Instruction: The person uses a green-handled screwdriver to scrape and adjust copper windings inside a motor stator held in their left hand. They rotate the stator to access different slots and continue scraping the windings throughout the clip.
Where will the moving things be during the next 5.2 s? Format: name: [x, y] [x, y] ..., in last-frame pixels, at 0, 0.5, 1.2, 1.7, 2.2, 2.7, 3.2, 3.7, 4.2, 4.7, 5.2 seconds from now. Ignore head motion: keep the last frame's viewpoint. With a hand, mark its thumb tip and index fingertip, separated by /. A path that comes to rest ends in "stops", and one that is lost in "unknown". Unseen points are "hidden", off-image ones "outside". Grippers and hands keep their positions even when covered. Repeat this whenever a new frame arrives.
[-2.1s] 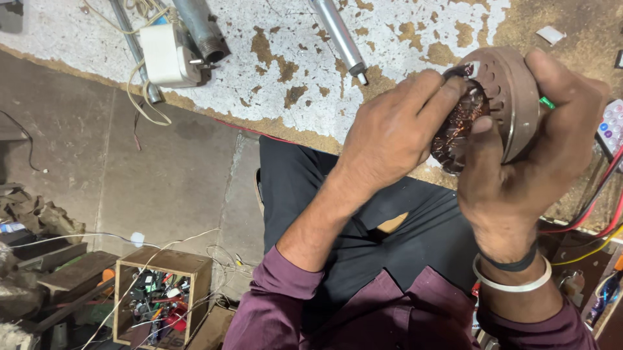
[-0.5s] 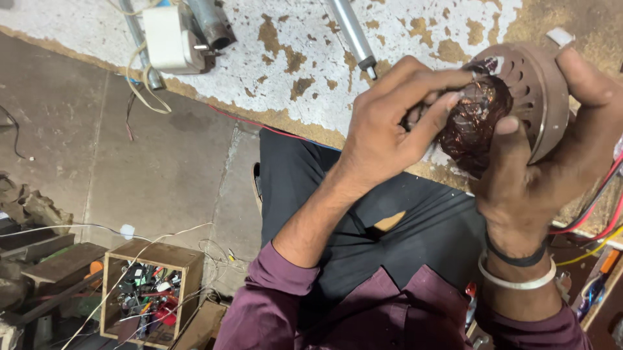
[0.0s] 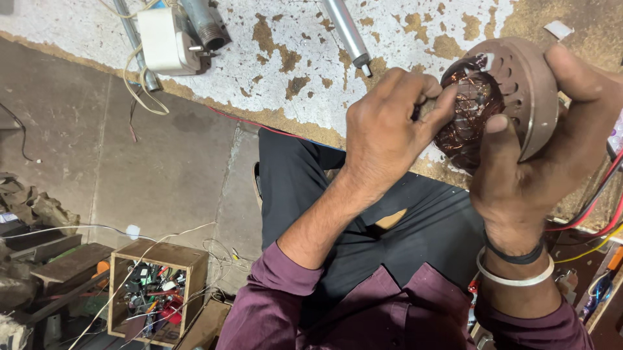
brown motor stator with copper windings: [498, 103] [501, 103] [503, 96] [518, 95] [518, 100] [494, 102] [492, 104] [494, 103] [498, 105] stops
left hand: [453, 98]/[430, 96] [456, 93]/[438, 87] [447, 92]/[451, 76] [462, 128]/[472, 121] [455, 101]/[446, 78] [442, 92]/[430, 87] [448, 97]/[435, 88] [451, 103]/[446, 86] [462, 132]/[445, 124] [448, 107]/[467, 81] [445, 105]/[452, 85]
right hand: [494, 121]/[551, 78] [497, 122]/[554, 75] [503, 105]/[550, 63] [519, 97]/[563, 51] [529, 108]/[573, 58] [487, 117]/[546, 70] [490, 118]/[546, 74] [482, 120]/[549, 72] [497, 124]/[554, 74] stops

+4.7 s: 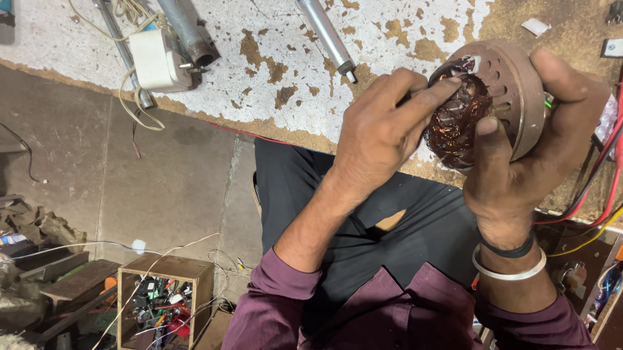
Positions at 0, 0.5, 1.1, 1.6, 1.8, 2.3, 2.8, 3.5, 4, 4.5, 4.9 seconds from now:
brown motor stator with copper windings: [486, 104] [486, 103] [480, 100] [491, 103] [491, 104] [490, 107] [493, 105] [490, 107] [484, 107] [498, 108] [505, 106]
left hand: [437, 108]/[453, 82] [434, 106]/[439, 87] [462, 132]/[467, 80] [478, 140]/[466, 89] [481, 137]/[468, 81] [481, 139]/[446, 98] [479, 151]/[463, 85] [475, 176]/[442, 94] [466, 177]/[432, 112] [478, 142]/[434, 101] [455, 124]/[441, 104]
right hand: [480, 123]/[536, 72] [480, 123]/[536, 69] [484, 115]/[534, 58] [491, 114]/[547, 53] [486, 115]/[549, 54] [485, 117]/[545, 53] [492, 116]/[555, 49] [486, 114]/[547, 52] [478, 118]/[535, 56] [511, 111]/[558, 58] [515, 110]/[555, 60]

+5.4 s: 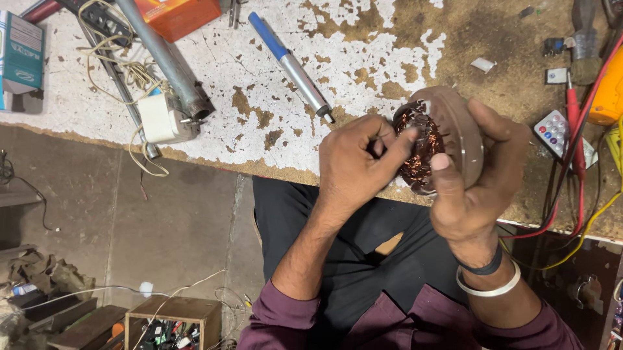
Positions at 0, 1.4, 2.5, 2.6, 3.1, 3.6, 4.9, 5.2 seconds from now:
brown motor stator with copper windings: [438, 139] [437, 132] [456, 134] [458, 135] [450, 130] [447, 135] [460, 126] [458, 126]
left hand: [411, 137]/[385, 152] [408, 128]/[399, 110] [427, 193]/[421, 159] [433, 207]/[427, 153] [425, 191]/[423, 152] [423, 196]/[419, 160] [421, 178]/[415, 104] [422, 175]/[410, 110]
right hand: [445, 155]/[480, 113] [434, 148]/[470, 110] [474, 140]/[497, 104] [488, 142]/[500, 102] [501, 153]/[479, 80] [501, 164]/[479, 85] [443, 114]/[453, 94] [443, 118]/[457, 97]

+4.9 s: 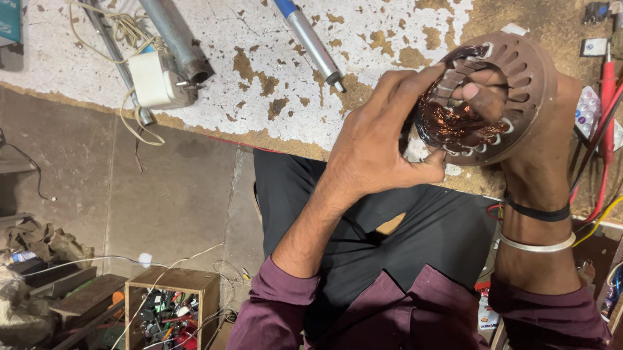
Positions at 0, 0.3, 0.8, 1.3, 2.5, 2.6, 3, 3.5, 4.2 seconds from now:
brown motor stator with copper windings: [487, 99] [485, 99] [470, 107] [476, 104] [446, 118] [447, 114] [448, 119] [449, 121] [451, 129]
left hand: [436, 157]/[437, 71] [437, 154]/[430, 79] [434, 161]/[432, 78] [439, 165]/[431, 73] [412, 100]/[402, 101] [406, 100]/[395, 104] [407, 108]/[396, 105] [421, 117]/[413, 101] [420, 137]/[418, 116]
right hand: [468, 84]/[481, 61] [468, 88]/[485, 64] [453, 103]/[453, 88] [449, 108]/[457, 90] [427, 115]/[436, 101] [430, 115]/[438, 97] [433, 113]/[445, 95] [434, 130]/[441, 113] [437, 127]/[450, 91]

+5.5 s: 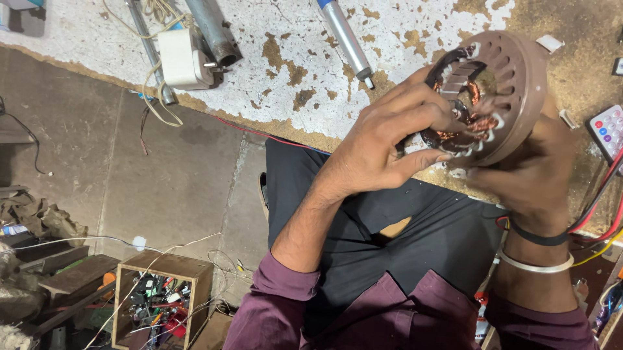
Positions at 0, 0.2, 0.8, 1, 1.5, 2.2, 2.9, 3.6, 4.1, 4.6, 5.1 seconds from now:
brown motor stator with copper windings: [486, 99] [493, 119] [497, 119] [503, 124] [490, 93] [497, 103] [496, 104] [469, 109] [460, 131] [458, 132] [447, 138]
left hand: [443, 159]/[449, 129] [434, 168]/[453, 146] [434, 170]/[455, 147] [433, 168]/[457, 146] [445, 156]/[453, 113] [453, 160]/[472, 117] [450, 124]/[452, 101] [434, 120]/[447, 101] [419, 142]/[448, 104] [424, 130]/[444, 95] [429, 152]/[440, 111]
right hand: [460, 148]/[489, 102] [500, 102]/[516, 82] [475, 102]/[491, 77] [482, 103]/[489, 78] [531, 97]/[501, 94] [548, 142]/[510, 90] [544, 150]/[503, 75] [524, 147]/[494, 131] [468, 160]/[484, 112] [456, 156]/[483, 123] [435, 157]/[445, 116]

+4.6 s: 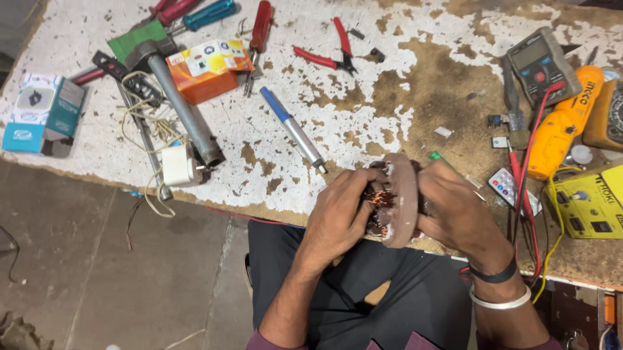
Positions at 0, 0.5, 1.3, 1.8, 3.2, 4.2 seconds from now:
brown motor stator with copper windings: [394, 200] [390, 206] [394, 193] [390, 197] [377, 185] [375, 190]
left hand: [371, 202]/[377, 176] [378, 218]/[377, 187] [371, 204]/[379, 185] [381, 208]/[374, 202] [353, 183]/[346, 168] [387, 236]/[367, 173]
right hand: [400, 219]/[410, 192] [387, 222]/[387, 190] [395, 204]/[387, 179] [417, 184]/[392, 190] [396, 199]/[394, 187] [396, 188]/[404, 187]

